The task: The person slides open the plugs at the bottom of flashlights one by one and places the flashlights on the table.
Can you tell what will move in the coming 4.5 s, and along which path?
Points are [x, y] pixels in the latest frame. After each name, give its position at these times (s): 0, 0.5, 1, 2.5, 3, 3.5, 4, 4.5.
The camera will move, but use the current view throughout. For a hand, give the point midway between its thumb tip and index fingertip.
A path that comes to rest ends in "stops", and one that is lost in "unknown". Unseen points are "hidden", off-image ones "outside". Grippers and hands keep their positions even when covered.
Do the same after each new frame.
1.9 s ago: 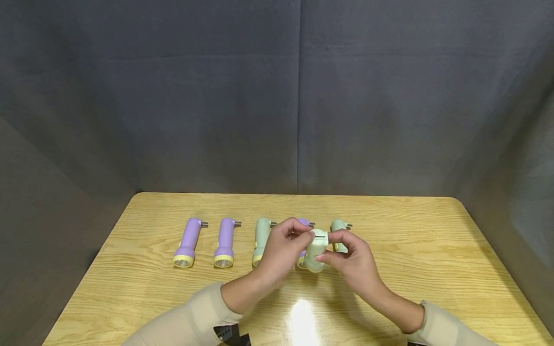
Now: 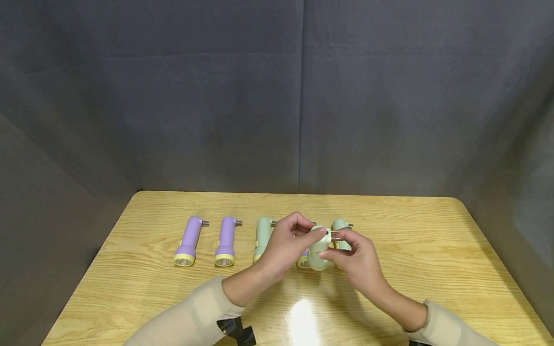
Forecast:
pale green flashlight: [319, 249] [319, 248] [320, 247] [313, 243] [316, 242] [321, 238] [335, 236] [360, 229]
left hand: [319, 227] [317, 228] [316, 230] [306, 214] [306, 214] [311, 218] [325, 216] [347, 211]
right hand: [320, 244] [321, 240] [323, 238] [320, 245] [320, 249] [325, 247] [338, 243] [362, 237]

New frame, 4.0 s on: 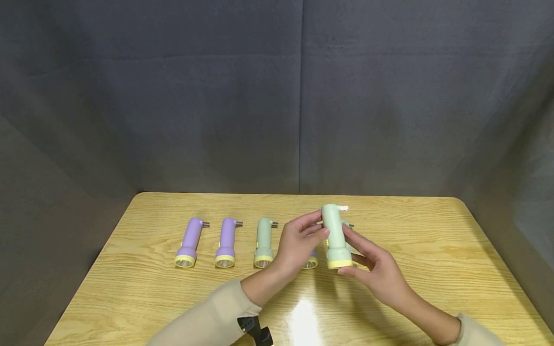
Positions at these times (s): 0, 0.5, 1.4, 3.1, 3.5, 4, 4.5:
pale green flashlight: [335, 236] [360, 230] [387, 232] [386, 242] stops
left hand: [325, 217] [348, 212] [375, 216] [377, 230] stops
right hand: [339, 244] [363, 238] [391, 234] [388, 246] stops

